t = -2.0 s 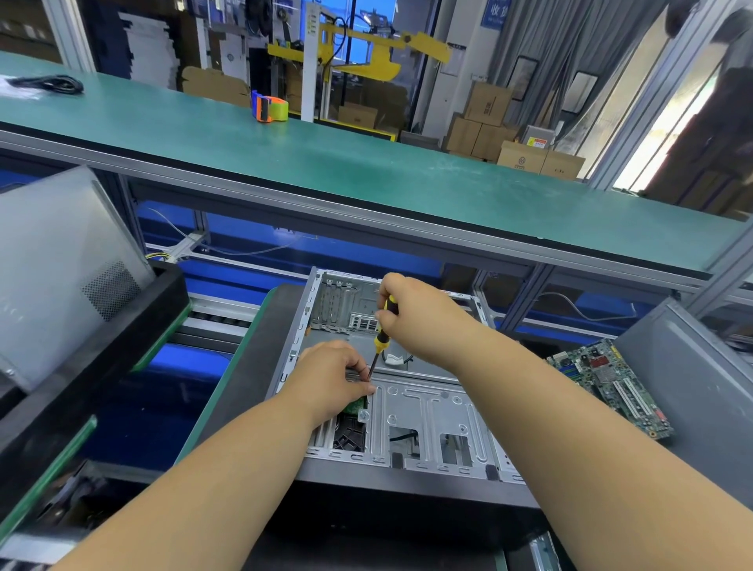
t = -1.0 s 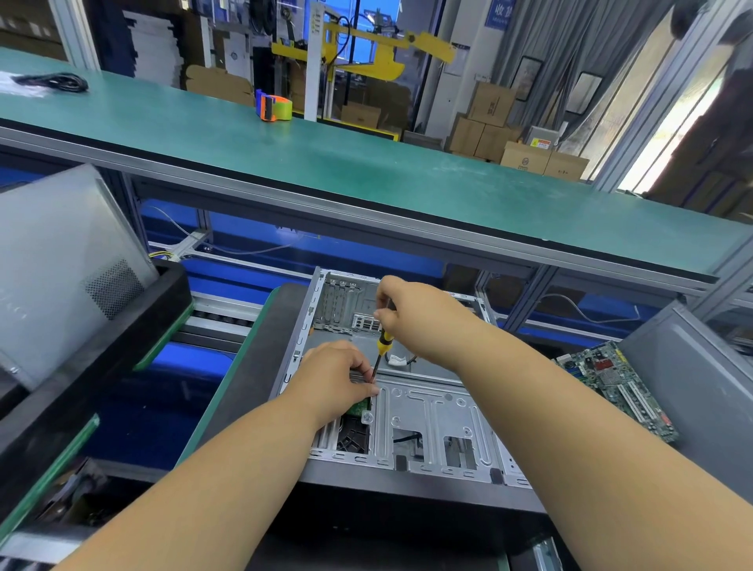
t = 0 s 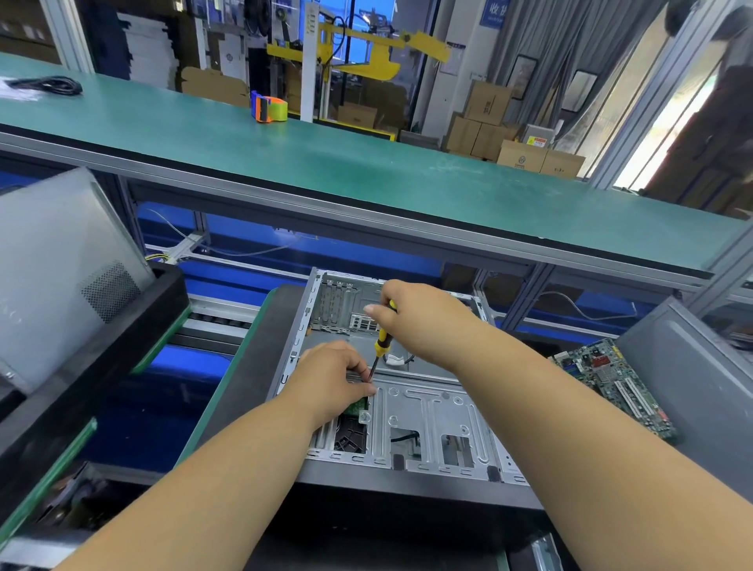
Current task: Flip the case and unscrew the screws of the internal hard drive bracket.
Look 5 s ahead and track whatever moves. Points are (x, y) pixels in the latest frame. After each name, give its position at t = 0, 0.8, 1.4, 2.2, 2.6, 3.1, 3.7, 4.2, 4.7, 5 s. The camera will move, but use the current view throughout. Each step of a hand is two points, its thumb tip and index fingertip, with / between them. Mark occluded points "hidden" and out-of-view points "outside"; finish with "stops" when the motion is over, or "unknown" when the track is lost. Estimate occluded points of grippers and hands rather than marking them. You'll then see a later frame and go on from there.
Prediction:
yellow and black screwdriver: (384, 336) (385, 332) (381, 336) (384, 336) (384, 336) (389, 337) (397, 338) (473, 324) (570, 371) (627, 419)
left hand: (380, 388)/(369, 384) (380, 387)/(371, 381) (380, 388)/(369, 384) (380, 386)/(369, 384) (380, 388)/(369, 385) (377, 388)/(371, 383) (375, 384)/(374, 381) (377, 360)/(381, 359) (479, 381)/(481, 370) (557, 436)/(563, 430)
right hand: (366, 304)/(389, 312) (376, 305)/(385, 304) (372, 308)/(377, 314) (373, 312)/(386, 309) (376, 314)/(381, 311) (378, 311)/(391, 309) (398, 321)/(398, 314) (487, 297)/(492, 310) (558, 377)/(557, 372) (590, 429)/(593, 420)

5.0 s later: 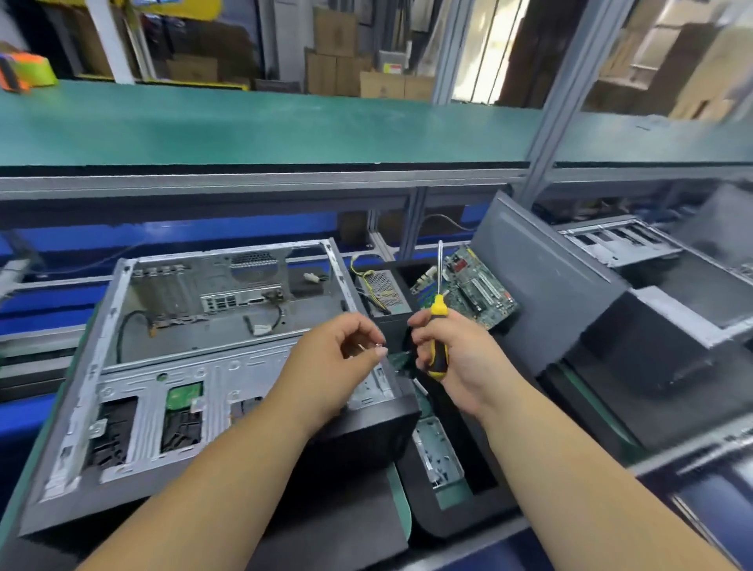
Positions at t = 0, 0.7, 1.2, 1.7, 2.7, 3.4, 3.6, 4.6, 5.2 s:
yellow and black screwdriver: (439, 313) (482, 315) (463, 332) (429, 294) (227, 352) (220, 352) (214, 349) (184, 346) (176, 347)
left hand: (383, 350)/(383, 344) (476, 356)/(470, 335) (438, 342)/(441, 331) (393, 352)/(393, 341) (140, 433)/(131, 416) (171, 399)/(198, 394) (174, 401)/(198, 393) (186, 405)/(194, 400) (189, 411)/(196, 396)
right hand: (414, 333)/(411, 324) (461, 348)/(469, 338) (463, 356)/(458, 352) (438, 313)/(432, 301) (229, 344)/(233, 343) (205, 330)/(231, 337) (197, 329)/(226, 334) (159, 341)/(180, 313) (148, 314)/(171, 308)

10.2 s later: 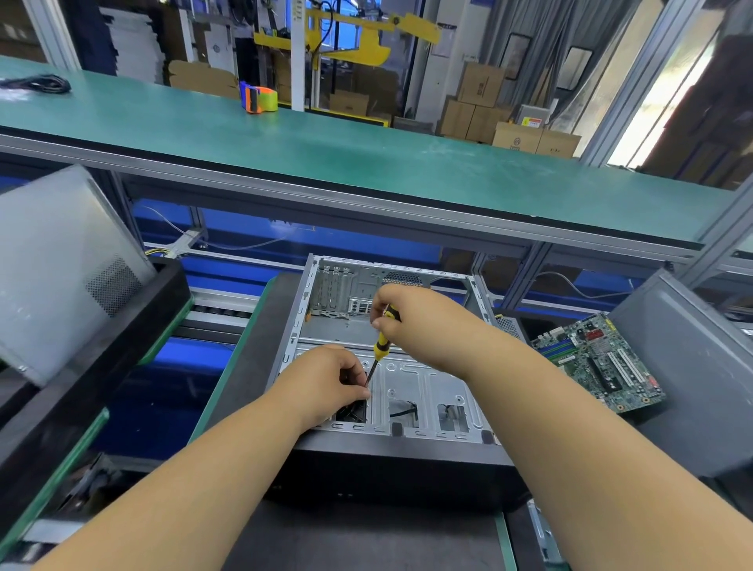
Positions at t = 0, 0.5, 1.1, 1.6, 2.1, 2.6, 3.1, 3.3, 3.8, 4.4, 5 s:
right hand: (377, 316)/(375, 320) (365, 319)/(378, 312) (367, 311)/(385, 307) (371, 308)/(385, 314) (360, 309)/(392, 315) (363, 311)/(384, 317) (377, 321)/(379, 317) (363, 307)/(389, 311) (364, 309)/(392, 317) (363, 304)/(387, 313) (364, 306)/(382, 315)

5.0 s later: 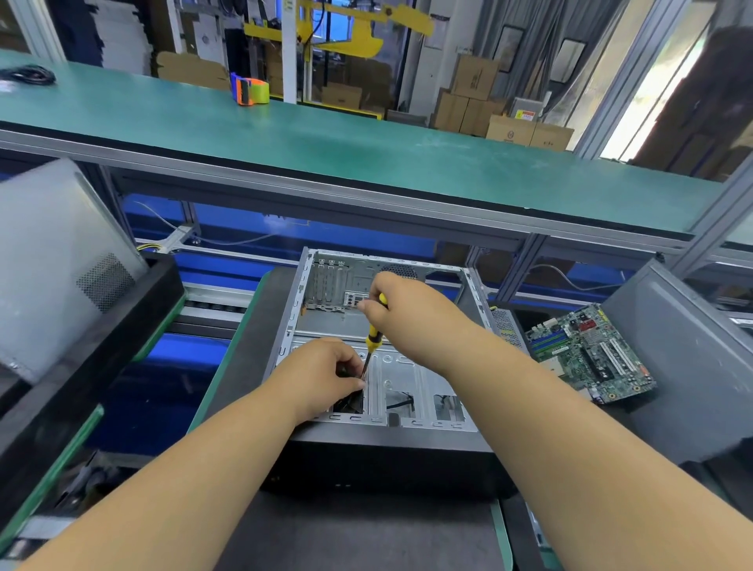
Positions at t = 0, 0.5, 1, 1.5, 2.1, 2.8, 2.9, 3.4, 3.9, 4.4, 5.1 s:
right hand: (360, 297)/(378, 306) (358, 297)/(381, 313) (361, 306)/(378, 309) (370, 309)/(374, 307) (376, 307)/(363, 308) (359, 296)/(383, 303) (359, 298)/(380, 305) (370, 305)/(361, 289) (375, 308)/(376, 304) (368, 320)/(372, 314) (369, 315)/(382, 310)

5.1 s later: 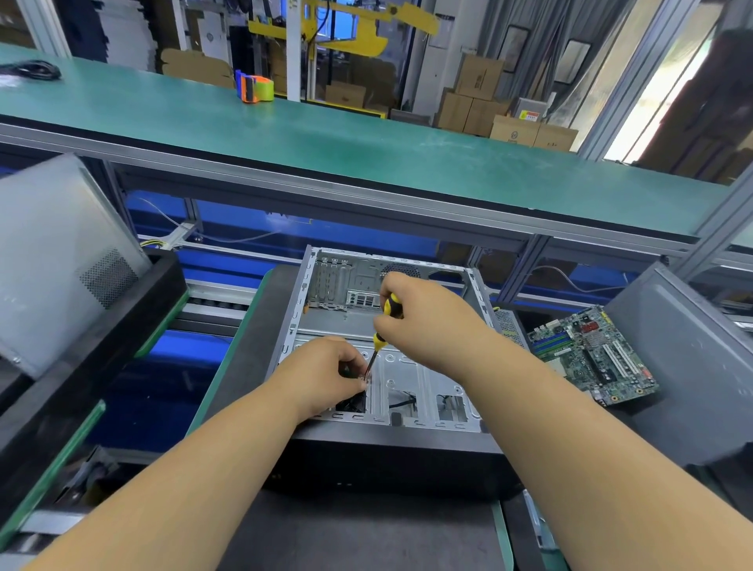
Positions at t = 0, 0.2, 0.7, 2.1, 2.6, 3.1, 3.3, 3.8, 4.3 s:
yellow and black screwdriver: (381, 334) (382, 334) (379, 336) (381, 332) (377, 336) (381, 336) (381, 335) (383, 334) (408, 325)
left hand: (365, 384)/(365, 380) (363, 385)/(366, 379) (361, 384)/(368, 377) (366, 381)/(366, 379) (365, 382)/(365, 380) (367, 381)/(365, 380) (366, 377)/(368, 375) (368, 374)/(369, 370) (368, 368)/(369, 367)
right hand: (373, 314)/(386, 309) (365, 304)/(383, 309) (358, 304)/(382, 310) (372, 302)/(382, 301) (363, 306)/(379, 307) (367, 306)/(384, 309) (375, 313)/(383, 305) (382, 325)/(382, 317) (409, 301)/(421, 313)

